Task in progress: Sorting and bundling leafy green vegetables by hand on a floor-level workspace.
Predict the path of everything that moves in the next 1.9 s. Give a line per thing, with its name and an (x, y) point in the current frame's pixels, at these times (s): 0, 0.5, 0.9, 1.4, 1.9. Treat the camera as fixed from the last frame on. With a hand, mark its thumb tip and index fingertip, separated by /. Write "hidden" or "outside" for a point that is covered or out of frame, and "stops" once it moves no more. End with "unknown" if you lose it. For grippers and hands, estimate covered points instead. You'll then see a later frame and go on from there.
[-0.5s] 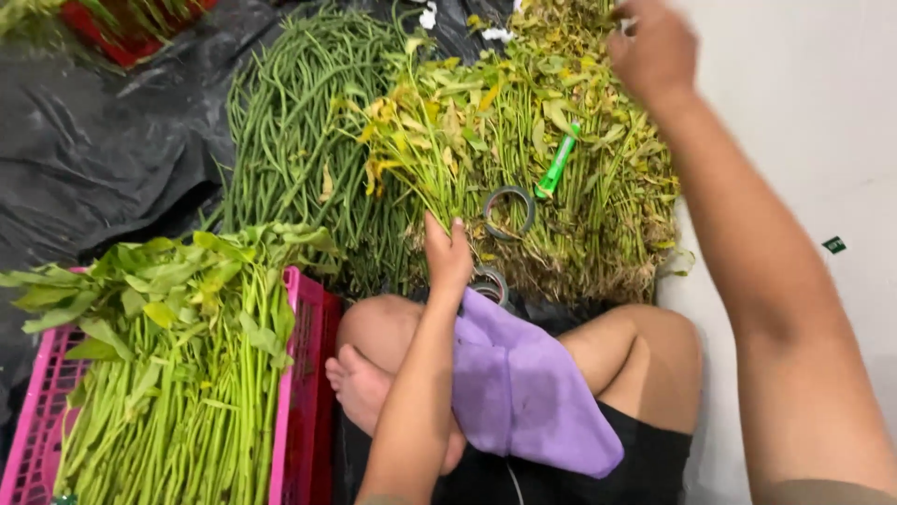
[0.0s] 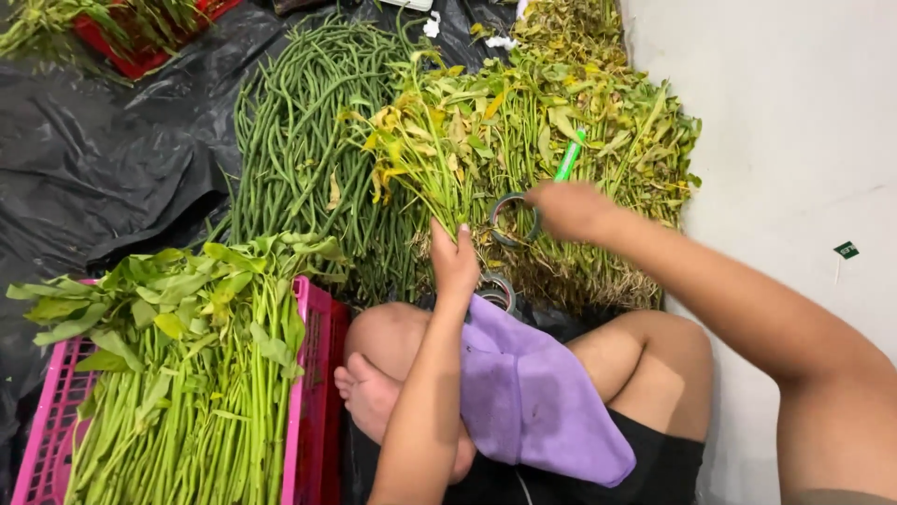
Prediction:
bunch of yellow-green leafy stems: (425, 161) (418, 165) (420, 166) (428, 166) (459, 167)
left hand: (461, 232)/(451, 213) (453, 229)/(438, 210) (456, 224)/(428, 209) (461, 230)/(449, 209) (500, 240)/(473, 226)
right hand: (560, 211)/(534, 201) (517, 225)/(506, 222) (647, 15)/outside (576, 129)/(582, 114) (532, 243)/(538, 223)

